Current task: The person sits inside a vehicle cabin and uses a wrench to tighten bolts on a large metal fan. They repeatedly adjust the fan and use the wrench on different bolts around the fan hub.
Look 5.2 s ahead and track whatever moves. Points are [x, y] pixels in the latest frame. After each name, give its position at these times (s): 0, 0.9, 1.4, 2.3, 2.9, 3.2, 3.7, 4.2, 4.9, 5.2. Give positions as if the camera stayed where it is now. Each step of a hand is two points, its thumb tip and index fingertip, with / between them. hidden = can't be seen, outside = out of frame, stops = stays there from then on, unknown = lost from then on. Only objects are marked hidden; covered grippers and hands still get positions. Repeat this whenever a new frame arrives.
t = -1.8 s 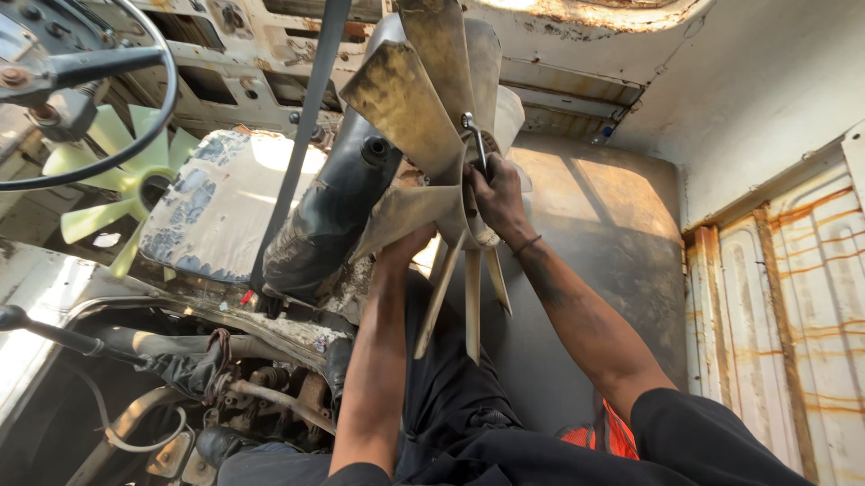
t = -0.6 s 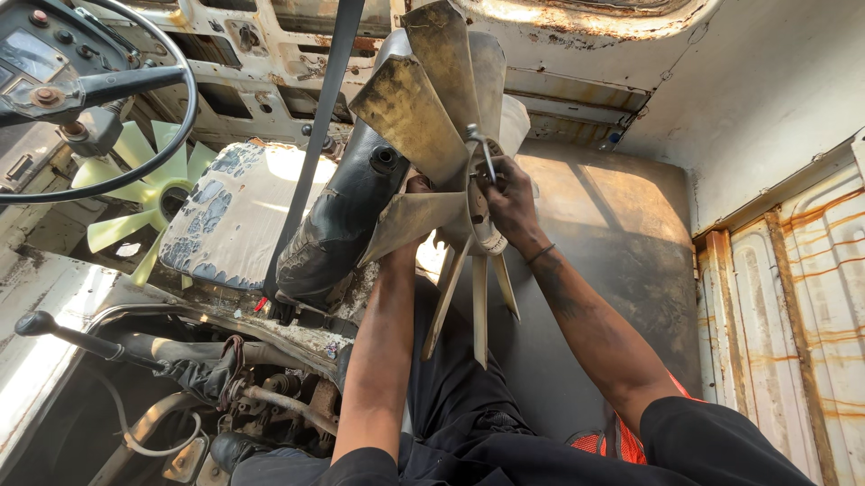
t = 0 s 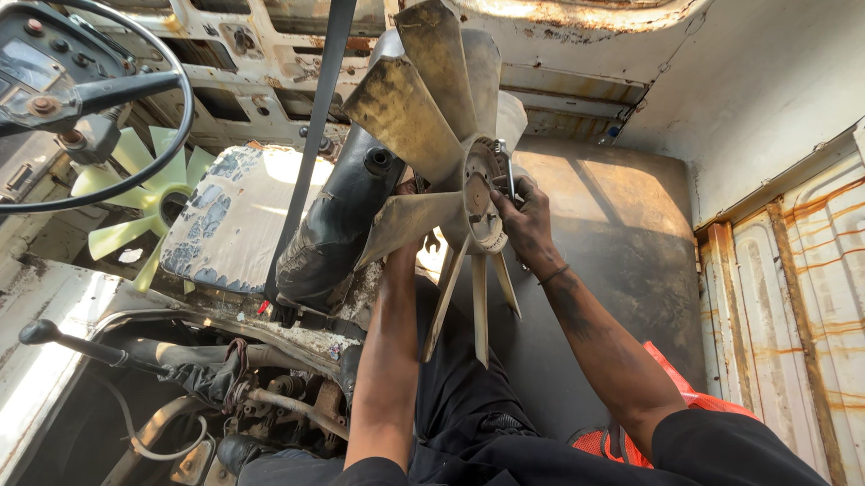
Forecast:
large dirty metal fan: [480, 193] [425, 232] stops
double-ended ring wrench: [508, 173] [394, 402] [386, 389] [392, 386] [388, 386] [370, 378] [380, 383] [389, 442] outside outside
combination wrench with one open end: hidden [283, 462] [284, 473] [301, 466] [318, 463] [308, 462] [310, 452] [293, 455] outside outside
small metal bolt: hidden [342, 427] [337, 430] [350, 424] [362, 426] [352, 427] [355, 420] hidden hidden hidden
left hand: [433, 194]/[430, 186] [329, 448]/[329, 427] [325, 457]/[316, 437] [337, 449]/[326, 429] [349, 450]/[337, 430] [344, 448]/[335, 429] [345, 442]/[338, 426] [326, 476]/[322, 446] outside outside
right hand: [492, 192]/[495, 186] [364, 430]/[351, 411] [361, 425]/[348, 409] [368, 422]/[358, 404] [374, 396]/[400, 423] [371, 398]/[365, 407] [379, 392]/[377, 413] [429, 405]/[436, 436] outside outside

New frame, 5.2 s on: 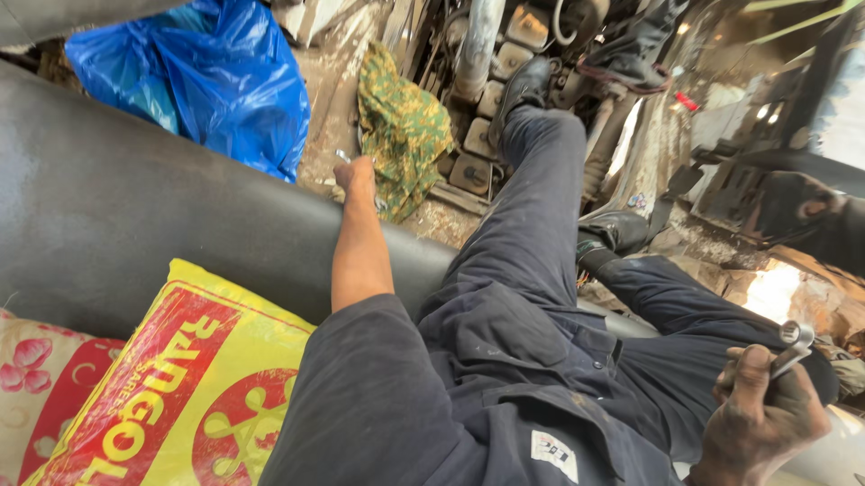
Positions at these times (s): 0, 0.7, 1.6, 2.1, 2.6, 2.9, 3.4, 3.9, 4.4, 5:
double-ended ring wrench: [787, 358] [771, 361] outside outside outside outside outside outside outside outside
combination wrench with one open end: [359, 180] [299, 173] [608, 158] outside outside outside outside outside outside outside
left hand: [365, 161]/[349, 164] [317, 164]/[308, 167] [615, 177]/[609, 178] outside outside outside outside outside outside unknown
right hand: [755, 341]/[727, 358] [743, 359]/[732, 374] outside outside outside outside outside outside outside outside

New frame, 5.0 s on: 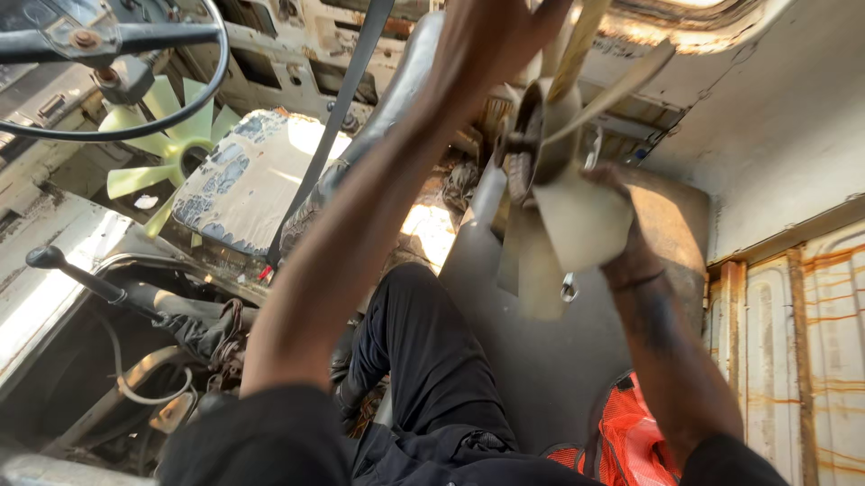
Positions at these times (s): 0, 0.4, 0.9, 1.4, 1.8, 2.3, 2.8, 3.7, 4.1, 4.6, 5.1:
large dirty metal fan: [541, 135] [529, 128] [480, 138] [496, 169] [526, 158] [506, 156] [466, 166] [497, 152] [496, 150] [492, 156] [483, 153]
double-ended ring wrench: [578, 229] [562, 211] [596, 190] [604, 15] outside [534, 110] [556, 210] [554, 269] [529, 242] [500, 210] [492, 211]
combination wrench with one open end: [477, 259] [490, 228] [490, 282] [520, 230] [478, 187] [370, 291] [433, 208] [450, 222] hidden hidden hidden
left hand: [528, 49]/[515, 15] [527, 242]/[497, 220] [522, 256]/[526, 266] [518, 163]/[521, 189] [444, 90]/[476, 115] [364, 245]/[394, 263] [432, 208]/[434, 195] [469, 176]/[475, 182] [453, 173]/[475, 173] [450, 181]/[475, 175] [482, 179]/[490, 178]
right hand: [563, 203]/[550, 195] [556, 135]/[545, 142] [567, 189]/[574, 136] [557, 23]/[563, 42] outside/[555, 1] [471, 36]/[484, 35] [550, 215]/[548, 226] [551, 274]/[541, 278] [526, 231]/[527, 203] [494, 193]/[494, 175] [483, 231]/[508, 189]

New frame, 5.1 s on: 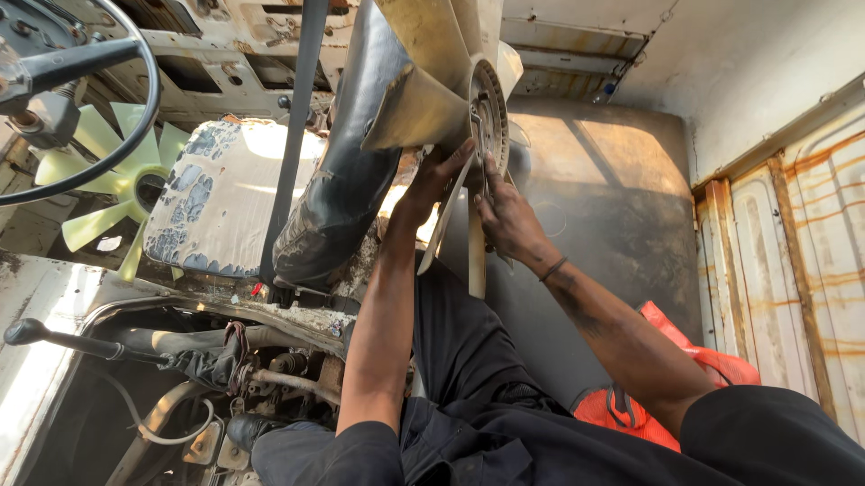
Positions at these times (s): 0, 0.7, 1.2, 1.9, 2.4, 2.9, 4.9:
double-ended ring wrench: [484, 175] [488, 191] [487, 193] [497, 157] [490, 158] [485, 160] [500, 134]
right hand: [479, 198]/[494, 150] [462, 222]/[480, 237] [473, 220]/[483, 220] [502, 186]/[508, 163] [491, 197]/[495, 168] [479, 198]/[496, 177] [483, 161]/[483, 160]

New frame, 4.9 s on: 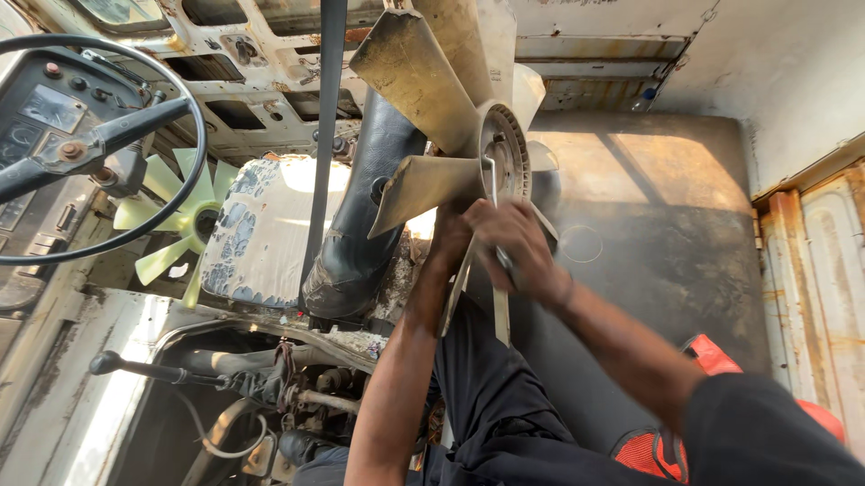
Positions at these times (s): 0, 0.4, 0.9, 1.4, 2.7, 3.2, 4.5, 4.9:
double-ended ring wrench: [496, 209] [532, 199] [492, 99] [532, 234] [623, 291] stops
left hand: [492, 204]/[484, 183] [498, 206]/[495, 195] stops
right hand: [485, 229]/[484, 229] [567, 218]/[556, 223] [476, 76]/[492, 60] [529, 258]/[521, 246] [495, 169]/[495, 153] [491, 171]/[492, 159] [491, 164]/[495, 162] [487, 163]/[496, 165]

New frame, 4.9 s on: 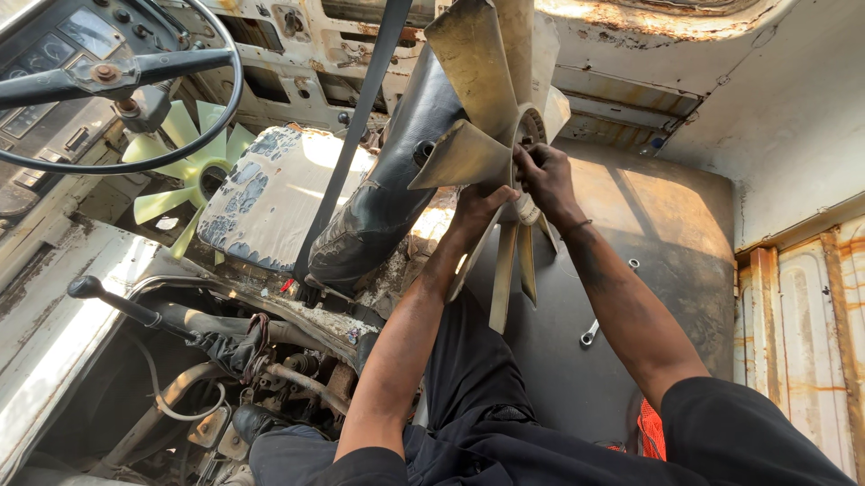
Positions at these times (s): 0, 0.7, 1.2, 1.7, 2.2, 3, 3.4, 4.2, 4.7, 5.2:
double-ended ring wrench: [610, 302] [610, 302] [610, 302] [610, 302] [610, 302] [610, 302] [610, 302] [587, 201] [561, 214] [529, 188]
left hand: [513, 193]/[512, 185] [513, 188]/[512, 183] [517, 189]/[516, 184] [515, 190]/[515, 184] [483, 178]/[494, 187] [488, 203]/[491, 174] [473, 179]/[475, 178] [479, 175]/[483, 182] stops
right hand: [515, 153]/[522, 157] [515, 152]/[517, 148] [515, 151]/[519, 150] [520, 159]/[518, 152] [526, 158]/[524, 155] [529, 161]/[529, 151] [586, 270]/[608, 277] [551, 242]/[558, 217] [546, 233]/[555, 207] [539, 230]/[545, 202]

